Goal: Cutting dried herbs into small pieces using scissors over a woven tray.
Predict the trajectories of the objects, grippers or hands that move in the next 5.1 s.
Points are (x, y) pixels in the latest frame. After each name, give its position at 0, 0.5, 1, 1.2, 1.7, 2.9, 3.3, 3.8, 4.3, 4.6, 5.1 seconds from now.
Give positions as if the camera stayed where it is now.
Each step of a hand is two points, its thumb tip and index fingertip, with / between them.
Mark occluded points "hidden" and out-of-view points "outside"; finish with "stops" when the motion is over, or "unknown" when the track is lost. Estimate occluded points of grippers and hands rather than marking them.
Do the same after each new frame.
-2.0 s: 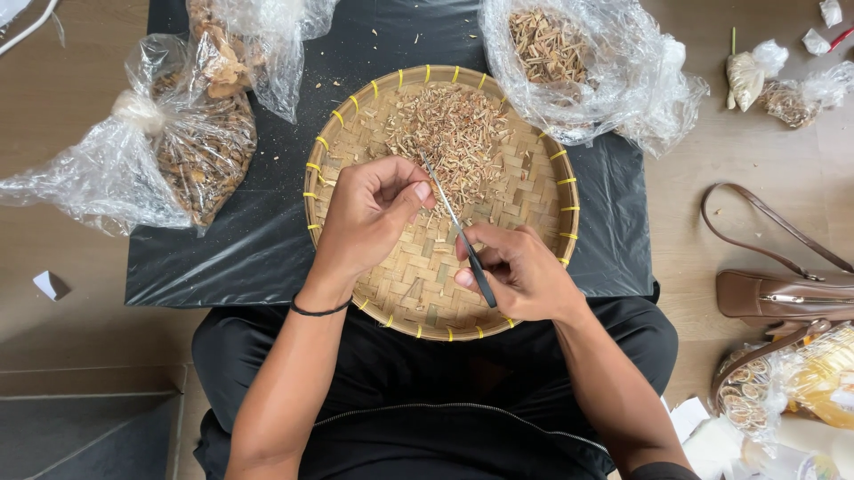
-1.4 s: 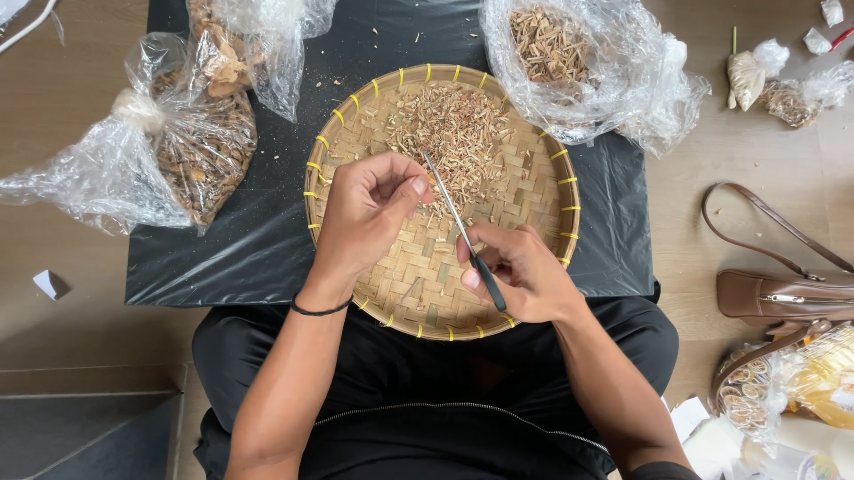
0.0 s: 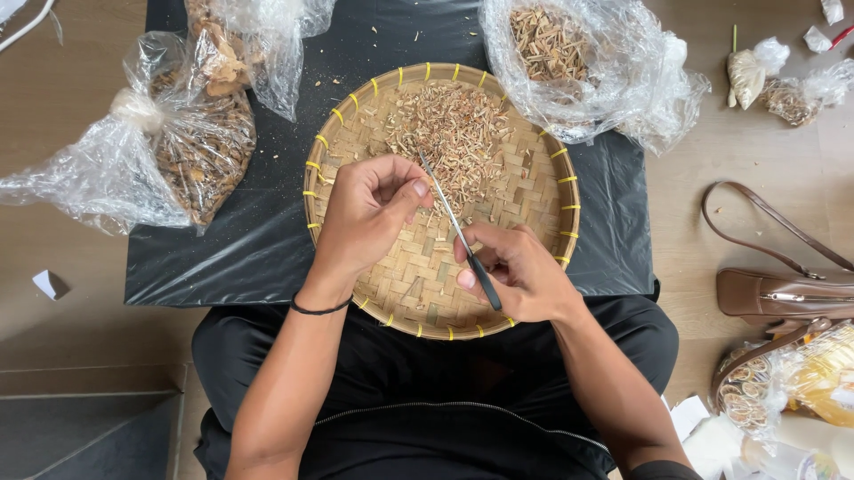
black-handled scissors: (463, 240) (460, 239) (459, 238) (465, 235) (462, 241) (492, 214) (514, 201) (509, 203) (486, 214) (488, 208) (507, 198)
flat tan dried herb slice: hidden hidden hidden hidden hidden hidden (388, 253) (407, 251) (425, 250) (456, 245) (459, 234)
left hand: (426, 182)/(432, 192) (425, 180)/(431, 193) (427, 184)/(431, 199) (424, 183)/(430, 195) (425, 181)/(432, 192) (421, 192)/(409, 202) (398, 184)/(399, 182) (373, 248)/(372, 256) (414, 252)/(417, 259) (444, 247)/(444, 247) (451, 238)/(456, 233)
right hand: (458, 275)/(459, 269) (456, 274)/(458, 271) (455, 272)/(455, 269) (457, 270)/(459, 266) (454, 275)/(457, 271) (484, 244)/(487, 240) (511, 234)/(516, 230) (501, 236)/(505, 228) (470, 251)/(475, 231) (461, 246)/(468, 215) (462, 236)/(477, 209)

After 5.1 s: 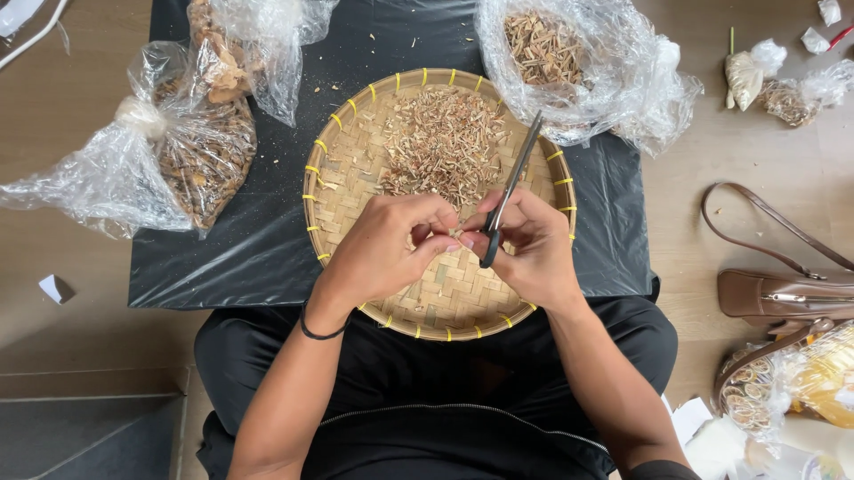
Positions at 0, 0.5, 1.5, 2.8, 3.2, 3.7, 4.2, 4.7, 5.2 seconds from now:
black-handled scissors: (504, 200) (512, 204) (532, 194) (527, 189) (524, 189) (527, 192) (484, 216) (463, 233) (461, 234)
flat tan dried herb slice: (458, 236) (458, 242) (466, 235) (466, 230) (465, 232) (462, 235) (428, 182) stops
left hand: (450, 240)/(454, 235) (450, 234)/(462, 236) (459, 231)/(470, 232) (451, 224)/(478, 222) (439, 223)/(479, 228) (462, 242)/(477, 231) (427, 188)/(430, 173) (423, 188)/(427, 173) (428, 189)/(435, 174)
right hand: (460, 238)/(475, 211) (463, 243)/(482, 212) (467, 237)/(493, 207) (471, 235)/(494, 208) (471, 237)/(491, 211) (467, 233)/(490, 207) (465, 245)/(462, 231) (454, 265)/(450, 261) (450, 267)/(448, 268)

